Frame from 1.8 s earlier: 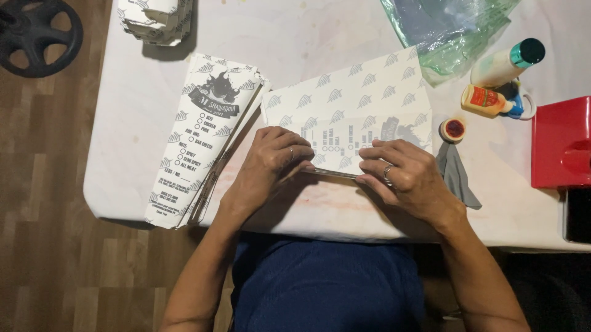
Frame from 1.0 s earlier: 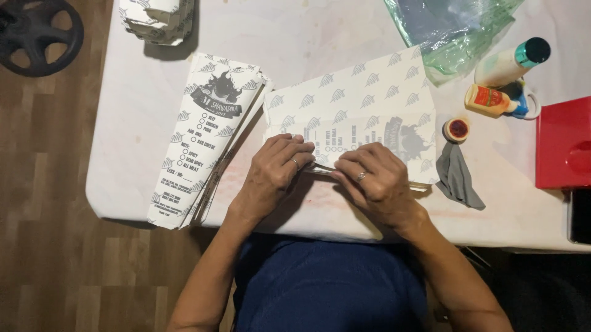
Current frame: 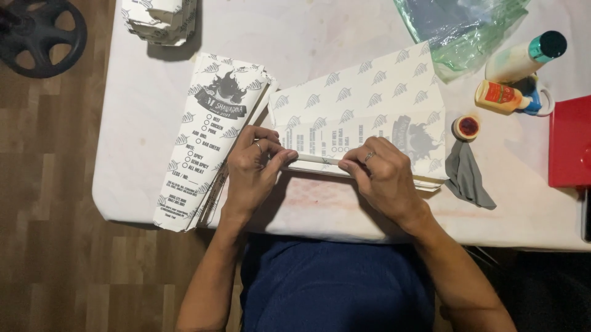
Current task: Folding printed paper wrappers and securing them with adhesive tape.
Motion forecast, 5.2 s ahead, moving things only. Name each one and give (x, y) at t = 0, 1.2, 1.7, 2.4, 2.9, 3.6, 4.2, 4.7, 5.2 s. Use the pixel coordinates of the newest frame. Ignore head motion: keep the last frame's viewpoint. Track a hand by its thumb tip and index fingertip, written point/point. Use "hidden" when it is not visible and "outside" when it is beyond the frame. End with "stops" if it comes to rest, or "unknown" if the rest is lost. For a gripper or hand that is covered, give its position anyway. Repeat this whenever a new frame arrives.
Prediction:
small round cap with red centre: (466, 127) (466, 127) (466, 127) (466, 127) (466, 127) (453, 151) (440, 175) (439, 177) (337, 165)
left hand: (294, 150)/(281, 156) (309, 172)/(317, 156) (335, 204)/(344, 163) (337, 206)/(345, 161) (338, 206)/(346, 162) (341, 201)/(344, 160) (344, 198)/(345, 159) (344, 195)/(343, 159) (339, 187)/(314, 145)
right hand: (342, 159)/(347, 160) (369, 162)/(373, 162) (372, 162)/(384, 160) (390, 164)/(404, 161) (462, 152)/(473, 149) (421, 169)/(423, 172) (434, 184)/(441, 175) (433, 187)/(439, 179) (329, 175)/(330, 151)

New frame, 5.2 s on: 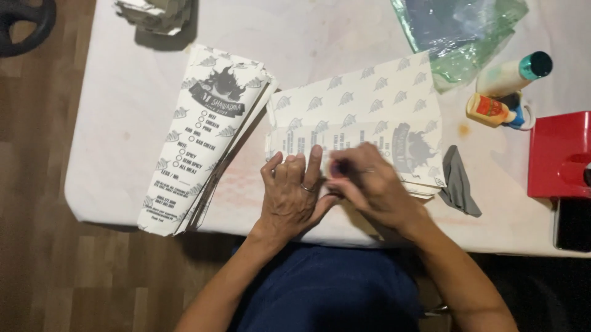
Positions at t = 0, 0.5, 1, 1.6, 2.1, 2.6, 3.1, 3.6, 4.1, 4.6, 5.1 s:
small round cap with red centre: (340, 169) (316, 160) (315, 164) hidden hidden (255, 165) stops
printed shawarma paper wrapper: (358, 127) (362, 125) (358, 128) (362, 126) (362, 123) (362, 118) (359, 123) (356, 142) (359, 146) (364, 148) (364, 148)
left hand: (339, 192)/(319, 148) (335, 187)/(319, 148) (325, 166)/(318, 153) (275, 155)/(268, 142) (283, 178)/(281, 161) (348, 185)/(347, 154) (354, 183)/(342, 150) (353, 183)/(340, 152) (313, 148)/(318, 144) (312, 146)/(315, 145) (319, 151)/(323, 145)
right hand: (331, 179)/(333, 155) (321, 175)/(334, 146) (364, 184)/(363, 179) (361, 187)/(364, 176) (362, 169)/(363, 171) (362, 159)/(365, 162) (361, 63)/(365, 64) (356, 158)/(358, 161) (358, 158)/(358, 159) (403, 171)/(403, 172) (399, 170)/(403, 170)

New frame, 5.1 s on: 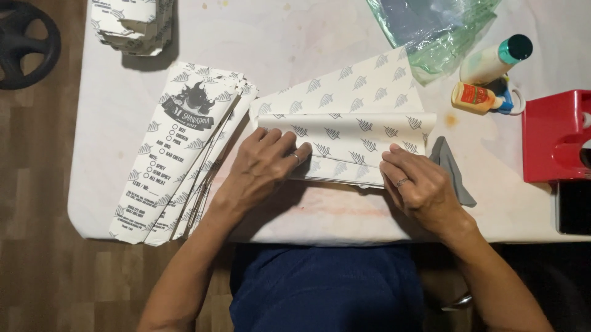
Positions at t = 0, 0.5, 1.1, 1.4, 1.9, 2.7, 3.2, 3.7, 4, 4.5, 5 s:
small round cap with red centre: (240, 173) (240, 173) (240, 173) (240, 173) hidden hidden hidden hidden hidden hidden (463, 142)
printed shawarma paper wrapper: (344, 148) (345, 149) (343, 151) (342, 145) (344, 148) (328, 144) (337, 147) (333, 145) (341, 151) (336, 150) (329, 124)
left hand: (301, 154)/(304, 148) (311, 160)/(312, 153) (313, 164)/(330, 151) (356, 197)/(357, 153) (337, 188)/(345, 170) (327, 179)/(354, 153) (348, 190)/(351, 182) (344, 187)/(355, 157) (349, 191)/(345, 176) (322, 156)/(325, 160) (312, 128)/(321, 126)
right hand: (379, 166)/(383, 166) (381, 167)/(387, 164) (399, 183)/(396, 174) (386, 172)/(389, 163) (243, 186)/(235, 169) (351, 135)/(346, 117) (252, 140)/(255, 128) (395, 130)/(398, 117) (258, 139)/(255, 128) (452, 136)/(463, 123) (447, 138)/(455, 128)

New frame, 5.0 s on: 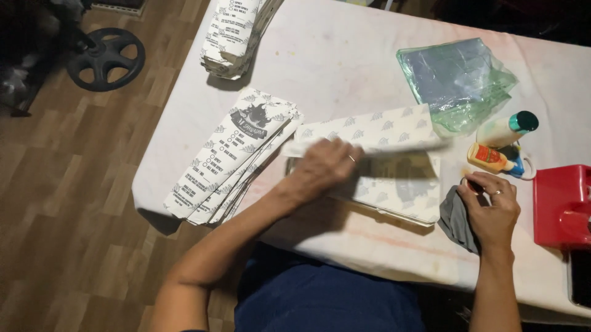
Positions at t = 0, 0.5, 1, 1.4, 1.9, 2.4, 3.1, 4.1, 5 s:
printed shawarma paper wrapper: (362, 148) (231, 140) (242, 146) (248, 145) (255, 141) (246, 151) stops
printed shawarma paper wrapper: (379, 183) (379, 183) (379, 183) (379, 183) (379, 183) (381, 162) (381, 158) stops
stack of folded shawarma wrappers: (235, 159) (241, 157) (251, 156) (255, 154) (260, 151) (247, 158) stops
left hand: (347, 150)/(355, 149) (236, 155)/(215, 147) (255, 187)/(228, 150) (257, 192)/(240, 143) (266, 182)/(240, 122) (308, 189)/(307, 142) (312, 187)/(302, 168) stops
right hand: (462, 185)/(469, 176) (460, 183)/(473, 172) (458, 184)/(476, 172) (453, 185)/(476, 172) (446, 201)/(464, 188) (415, 220)/(434, 199) (410, 215)/(421, 202) (412, 213)/(422, 206) (362, 199)/(365, 197)

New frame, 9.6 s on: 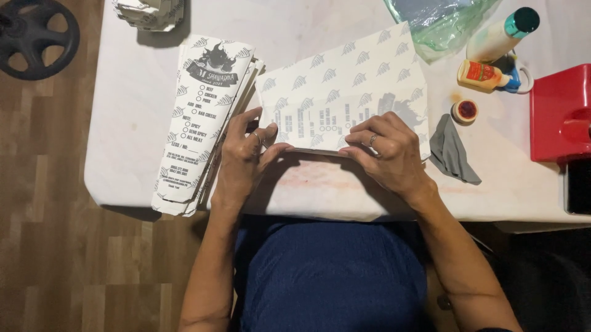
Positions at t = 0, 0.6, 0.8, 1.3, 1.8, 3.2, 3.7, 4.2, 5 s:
left hand: (288, 147)/(272, 129) (288, 146)/(272, 128) (291, 148)/(273, 128) (288, 139)/(274, 128) (290, 144)/(277, 129) (284, 130)/(264, 140) (301, 144)/(302, 139) (317, 170)/(322, 138) (330, 194)/(341, 140)
right hand: (340, 146)/(347, 140) (342, 144)/(348, 140) (342, 144)/(348, 143) (342, 142)/(353, 145) (330, 147)/(334, 147) (335, 139)/(335, 134) (339, 140)/(342, 136) (359, 141)/(362, 136) (375, 140)/(383, 140)

